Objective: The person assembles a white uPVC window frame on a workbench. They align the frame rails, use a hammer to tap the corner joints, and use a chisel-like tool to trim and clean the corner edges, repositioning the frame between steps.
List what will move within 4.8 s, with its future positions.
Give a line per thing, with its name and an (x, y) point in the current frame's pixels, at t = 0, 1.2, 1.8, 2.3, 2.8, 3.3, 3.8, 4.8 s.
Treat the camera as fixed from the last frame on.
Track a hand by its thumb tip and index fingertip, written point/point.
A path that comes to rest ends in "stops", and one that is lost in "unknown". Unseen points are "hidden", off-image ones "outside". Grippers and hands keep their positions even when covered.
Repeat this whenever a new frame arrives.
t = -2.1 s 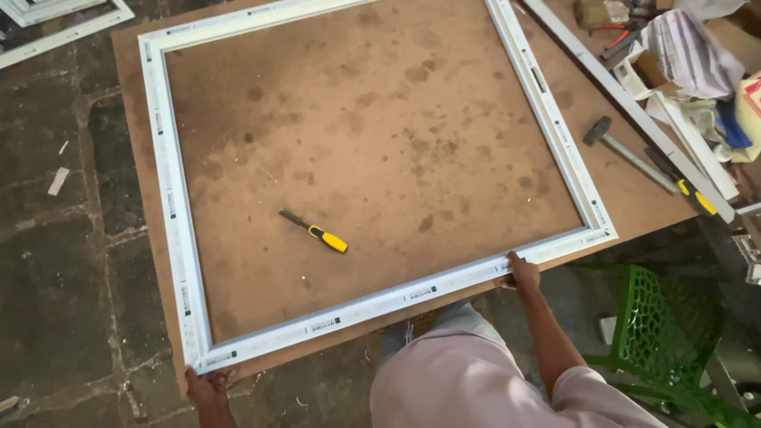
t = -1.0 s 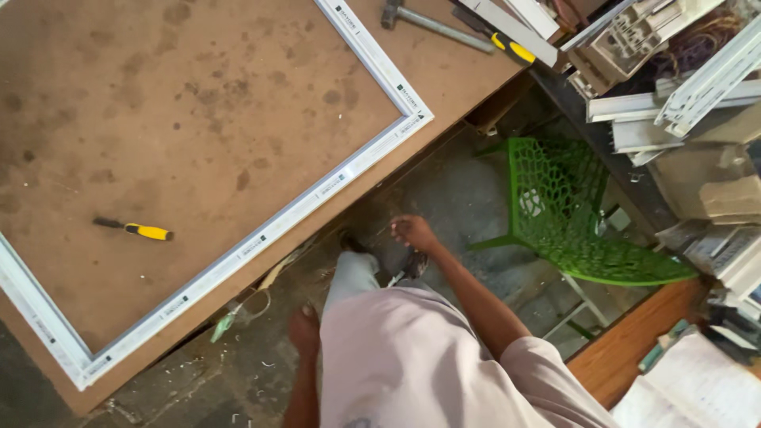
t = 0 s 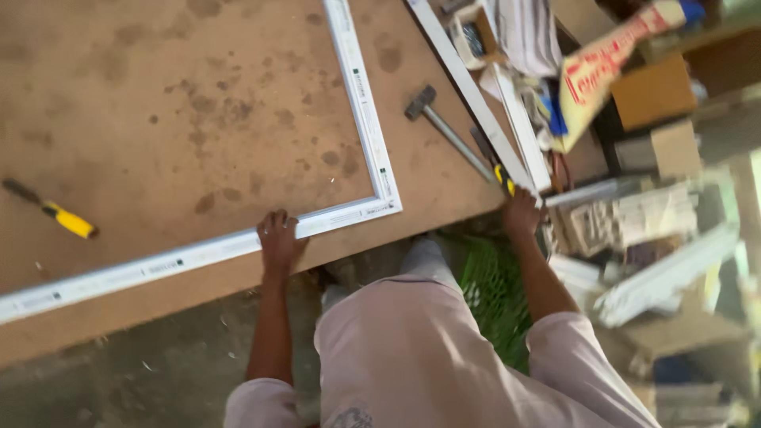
white uPVC window frame: (226, 250) (336, 222) (333, 220) (335, 222) (332, 223) (336, 222) (333, 223) (330, 226)
chisel with yellow and black handle: (497, 170) (407, 152) (407, 154) (407, 156) (406, 156) (406, 156) (411, 160) (412, 166)
hammer with grey metal handle: (451, 136) (451, 136) (451, 136) (466, 117) (480, 121) (479, 121) (487, 127) (487, 133)
left hand: (309, 232)/(297, 214) (407, 147)/(385, 129) (409, 151)/(381, 137) (411, 153)/(388, 143) (417, 155)/(393, 146) (412, 154)/(391, 143) (415, 159)/(394, 149) (416, 165)/(396, 155)
right hand: (501, 196)/(515, 177) (404, 124)/(405, 127) (420, 112)/(419, 93) (448, 109)/(449, 121) (468, 106)/(462, 112) (464, 110)/(461, 118) (475, 113)/(475, 122) (478, 118)/(477, 128)

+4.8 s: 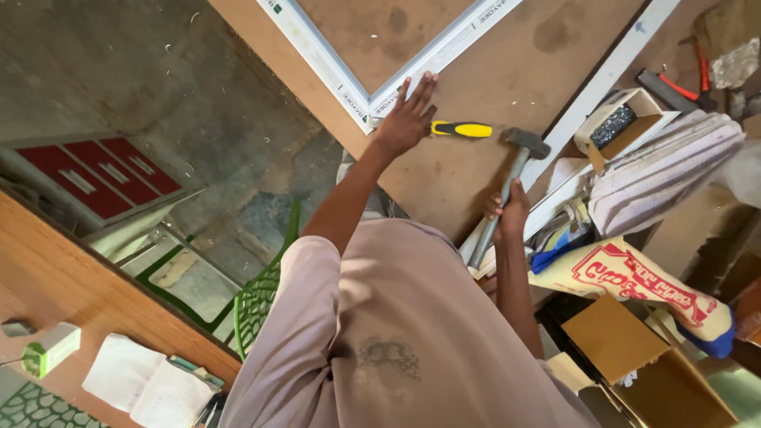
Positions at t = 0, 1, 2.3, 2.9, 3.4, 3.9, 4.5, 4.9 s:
white uPVC window frame: (327, 65) (320, 65) (312, 62) (306, 60) (304, 63) (298, 59) (296, 62) (289, 59)
chisel with yellow and black handle: (435, 127) (427, 128) (422, 128) (415, 124) (409, 135) (408, 133) (405, 129) (399, 128)
hammer with grey metal handle: (505, 193) (489, 196) (499, 200) (483, 191) (479, 200) (477, 211) (513, 209) (464, 224)
left hand: (436, 130)/(438, 101) (428, 132)/(437, 102) (421, 132)/(430, 105) (415, 128)/(423, 99) (408, 137)/(416, 111) (404, 135)/(412, 108) (403, 134)/(408, 105) (396, 132)/(401, 107)
right hand: (518, 175)/(507, 180) (501, 178)/(493, 173) (510, 176)/(502, 179) (495, 171)/(486, 176) (489, 178)/(483, 185) (488, 193)/(480, 200) (532, 193)/(522, 188) (476, 206)/(467, 206)

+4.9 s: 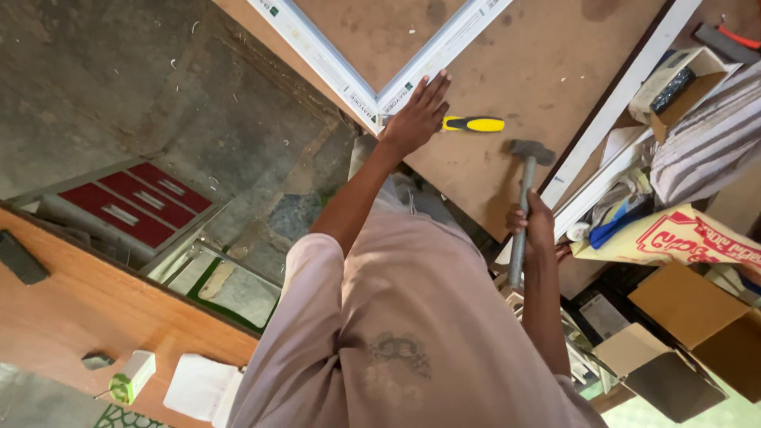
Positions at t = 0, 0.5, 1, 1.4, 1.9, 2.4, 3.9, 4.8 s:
white uPVC window frame: (331, 68) (289, 26) outside (332, 30) (356, 57) (383, 78) outside outside
chisel with yellow and black handle: (447, 122) (364, 123) (350, 93) (341, 147) (334, 134) (341, 126) stops
hammer with grey metal handle: (523, 210) (493, 230) (412, 243) (354, 231) (300, 172) (288, 152) (253, 207) (246, 208)
left hand: (444, 127)/(447, 100) (346, 119)/(374, 104) (338, 88)/(364, 80) (343, 135)/(352, 138) (334, 145)/(351, 168) (335, 146)/(367, 162) (375, 132)/(368, 136) (372, 134)/(364, 139)
right hand: (533, 190)/(523, 191) (503, 211)/(495, 215) (421, 237)/(408, 236) (344, 220)/(352, 215) (295, 150)/(296, 153) (307, 130)/(306, 134) (244, 180)/(261, 182) (219, 174)/(234, 176)

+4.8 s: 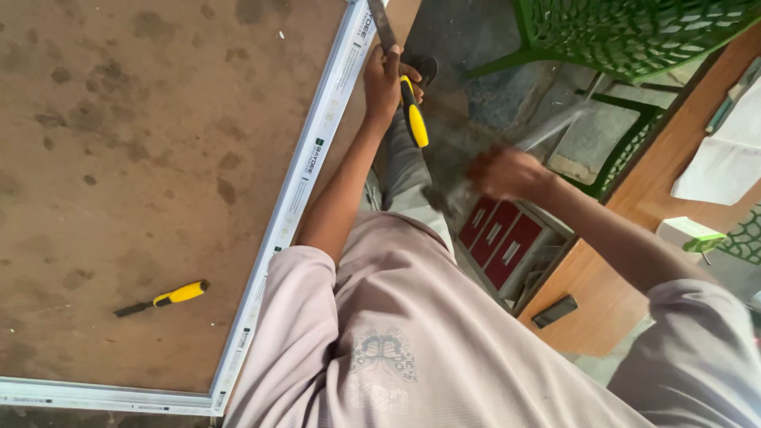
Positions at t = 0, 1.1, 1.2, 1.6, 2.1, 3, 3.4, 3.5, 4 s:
chisel with yellow and black handle: (403, 80) (405, 67) (404, 63) (410, 47) (405, 36) (399, 2) (399, 2) outside outside
hammer with grey metal handle: (505, 160) (520, 161) (508, 142) (537, 165) (516, 178) (529, 150) (537, 96) (521, 98) (528, 136)
left hand: (398, 38)/(404, 46) (398, 25)/(403, 35) (396, 20)/(401, 31) outside/(408, 10) outside outside outside outside outside
right hand: (473, 191)/(473, 177) (484, 185)/(493, 178) (473, 164)/(486, 151) (503, 183)/(500, 168) (499, 199)/(498, 192) (482, 168)/(492, 152) (481, 129)/(490, 116) (480, 118)/(492, 102) (486, 159)/(493, 143)

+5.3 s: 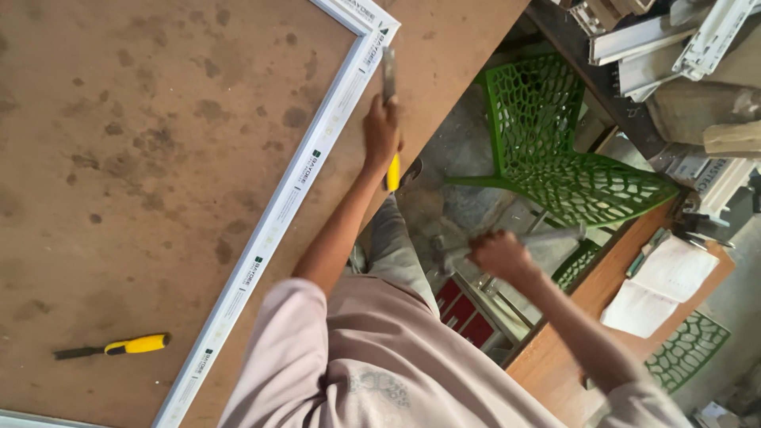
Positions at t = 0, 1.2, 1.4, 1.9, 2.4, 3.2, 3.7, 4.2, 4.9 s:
white uPVC window frame: (308, 166) (308, 166) (308, 166) (308, 166) (308, 166) (308, 166) (308, 166) (308, 166) (290, 266)
chisel with yellow and black handle: (391, 119) (399, 187) (403, 186) (414, 186) (413, 182) (415, 149) (414, 143) (383, 123) (328, 227)
hammer with grey metal handle: (505, 245) (482, 284) (488, 283) (511, 314) (497, 309) (488, 297) (508, 269) (499, 296) (498, 290)
left hand: (395, 91)/(390, 95) (407, 164)/(408, 180) (408, 160)/(411, 177) (414, 159)/(421, 181) (413, 151)/(419, 170) (416, 113)/(420, 132) (417, 105)/(422, 126) (395, 101)/(386, 100) (335, 227)/(325, 207)
right hand: (473, 253)/(484, 246) (446, 283)/(454, 270) (450, 280)/(460, 269) (486, 335)/(489, 332) (462, 313)/(472, 315) (466, 304)/(468, 303) (480, 269)/(484, 271) (471, 295)/(474, 289) (467, 288)/(474, 285)

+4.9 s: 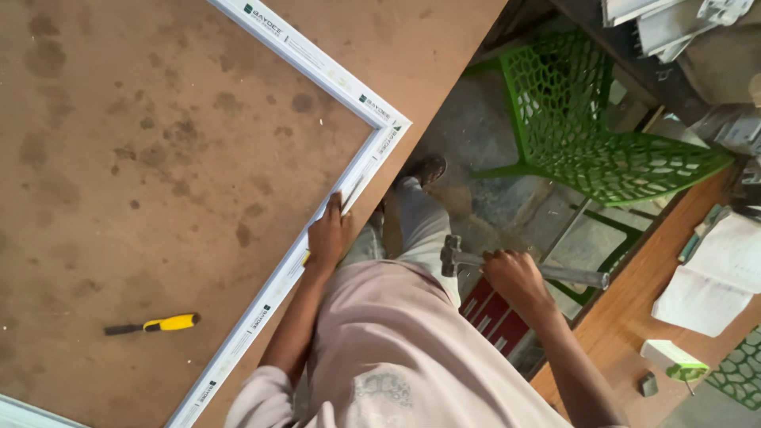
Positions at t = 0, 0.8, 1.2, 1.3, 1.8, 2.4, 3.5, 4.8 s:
white uPVC window frame: (303, 244) (318, 234) (318, 234) (318, 234) (318, 234) (318, 234) (318, 234) (304, 237)
chisel with yellow and black handle: (342, 210) (407, 193) (417, 193) (419, 194) (424, 195) (420, 184) (419, 180) (356, 184)
hammer with grey metal handle: (518, 267) (520, 274) (544, 285) (554, 297) (494, 292) (529, 324) (505, 320) (579, 143)
left hand: (349, 211)/(338, 191) (405, 164)/(409, 187) (413, 169)/(419, 188) (414, 170)/(420, 191) (418, 168)/(426, 188) (415, 158)/(421, 180) (414, 155)/(418, 177) (364, 177)/(350, 171)
right hand: (485, 267)/(493, 264) (485, 272)/(492, 265) (502, 278)/(506, 262) (511, 295)/(511, 280) (476, 306)/(471, 287) (501, 332)/(504, 331) (490, 334)/(497, 334) (539, 152)/(529, 136)

